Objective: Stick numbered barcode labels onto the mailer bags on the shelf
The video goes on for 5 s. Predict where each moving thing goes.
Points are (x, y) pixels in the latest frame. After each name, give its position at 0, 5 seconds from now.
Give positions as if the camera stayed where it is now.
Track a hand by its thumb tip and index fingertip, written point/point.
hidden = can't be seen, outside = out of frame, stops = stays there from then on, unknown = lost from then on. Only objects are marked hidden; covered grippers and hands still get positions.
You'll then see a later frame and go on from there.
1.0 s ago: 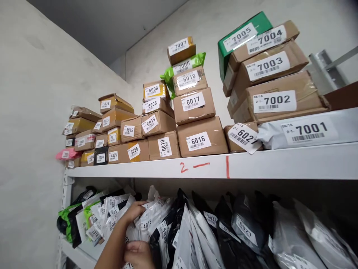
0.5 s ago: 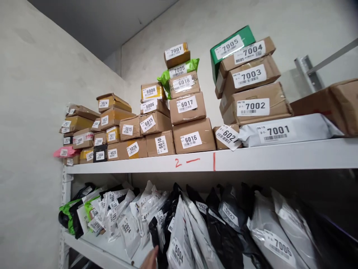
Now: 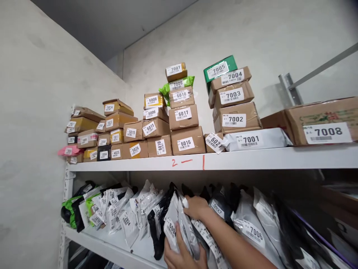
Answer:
left hand: (195, 239)/(175, 226) outside
right hand: (186, 209)/(186, 200) outside

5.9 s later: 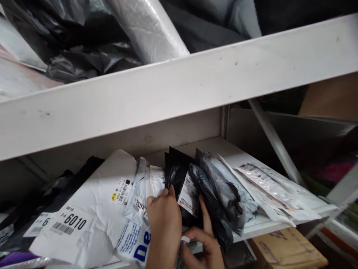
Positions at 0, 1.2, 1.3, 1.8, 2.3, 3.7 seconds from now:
black mailer bag: (182, 187) (183, 190) (181, 189) (179, 189) (178, 186) (175, 181)
second black mailer bag: (213, 209) (215, 208) (211, 204) (204, 204) (204, 204) (192, 188)
left hand: (171, 199)/(172, 187) (170, 200)/(170, 189) (169, 202)/(172, 188) (169, 201)/(176, 191) (169, 201)/(179, 207) (212, 230)/(208, 219)

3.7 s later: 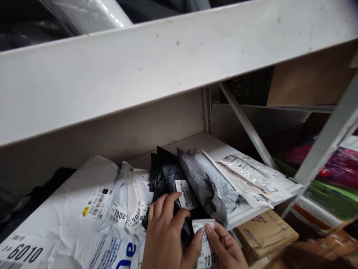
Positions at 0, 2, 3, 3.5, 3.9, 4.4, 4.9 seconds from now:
strip of numbered barcode labels: hidden hidden (201, 233) (195, 226) (207, 229) (226, 234) (241, 232)
second black mailer bag: (175, 188) (171, 176) (173, 170) stops
dark gray mailer bag: (202, 184) (193, 176) (197, 176) (190, 178) (199, 178) stops
pale blue-gray mailer bag: (223, 187) (223, 187) (223, 187) (223, 187) (223, 187) (227, 175) (218, 169)
barcode label 7012: hidden hidden (209, 204) (198, 197) (201, 199) (208, 202) (215, 206)
left hand: (195, 229)/(191, 217) (198, 206)/(213, 199) (193, 191)/(192, 201) (185, 190)/(182, 194) (193, 192)/(194, 180) (224, 187)/(242, 190) (224, 186)/(232, 188)

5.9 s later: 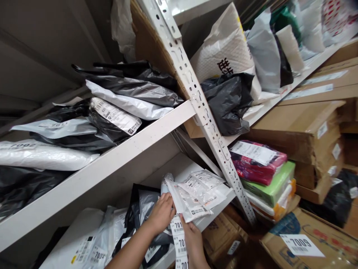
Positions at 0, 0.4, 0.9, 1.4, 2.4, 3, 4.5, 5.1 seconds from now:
strip of numbered barcode labels: (182, 248) (186, 252) (181, 245) (179, 248) (186, 250) (198, 264) (200, 250) (216, 242)
pale blue-gray mailer bag: (167, 194) (170, 204) (166, 192) stops
flat white plastic mailer: (187, 202) (187, 202) (186, 201) (187, 202) (187, 203) (183, 197) (181, 200) (179, 197)
barcode label 7015: (183, 254) (188, 264) (179, 246) (177, 247) (179, 235) (186, 253) (189, 218) (188, 221)
left hand: (174, 207)/(176, 208) (171, 212)/(175, 199) (172, 212)/(181, 214) (179, 209)/(179, 210) (179, 206)/(179, 206) (187, 207)/(183, 206) (189, 212)/(189, 209) (192, 208)/(193, 199)

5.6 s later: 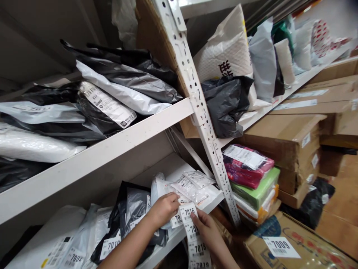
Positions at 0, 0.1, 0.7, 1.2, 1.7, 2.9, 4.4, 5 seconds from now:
strip of numbered barcode labels: (195, 238) (195, 238) (187, 241) (188, 240) (215, 234) (217, 250) (206, 238) (201, 239)
barcode label 7017: (193, 230) (192, 231) hidden hidden (204, 221) (207, 239) (197, 214) (192, 209)
barcode label 7018: (197, 249) (197, 249) hidden hidden hidden (222, 254) (202, 230) (197, 224)
left hand: (177, 208)/(178, 212) (174, 211)/(176, 214) (179, 202)/(180, 199) (178, 201)/(179, 198) (179, 201)/(183, 195) (185, 204)/(191, 207) (187, 195)/(193, 188) (190, 204)/(188, 202)
right hand: (190, 212)/(186, 216) (188, 212)/(185, 215) (183, 202)/(186, 214) (186, 205)/(192, 222) (209, 218)/(206, 206) (208, 230)/(214, 238) (201, 213)/(201, 220) (196, 205)/(202, 221)

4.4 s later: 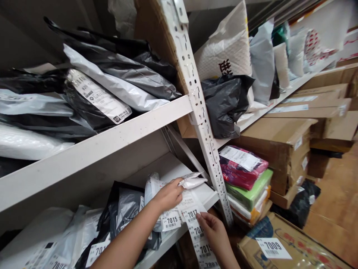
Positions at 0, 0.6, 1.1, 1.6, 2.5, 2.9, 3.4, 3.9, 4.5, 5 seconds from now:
strip of numbered barcode labels: (200, 241) (195, 242) (196, 247) (201, 249) (212, 252) (208, 244) (203, 245) (203, 248) stops
flat white plastic mailer: (182, 192) (182, 193) (183, 194) (183, 194) (177, 195) (176, 192) stops
glossy white mailer: (193, 181) (192, 185) (192, 184) (192, 184) (195, 198) (197, 194) stops
barcode label 7018: (197, 232) (192, 226) (192, 226) (196, 229) (203, 235) (196, 218) (192, 216) (191, 212) (193, 211) (194, 212)
left hand: (182, 196)/(188, 189) (185, 205)/(182, 203) (186, 208)/(184, 203) (186, 208)/(185, 201) (185, 216)/(187, 201) (184, 202)/(189, 196) (191, 205)/(194, 193) stops
right hand: (196, 215)/(196, 222) (191, 207)/(196, 223) (191, 211)/(202, 228) unknown

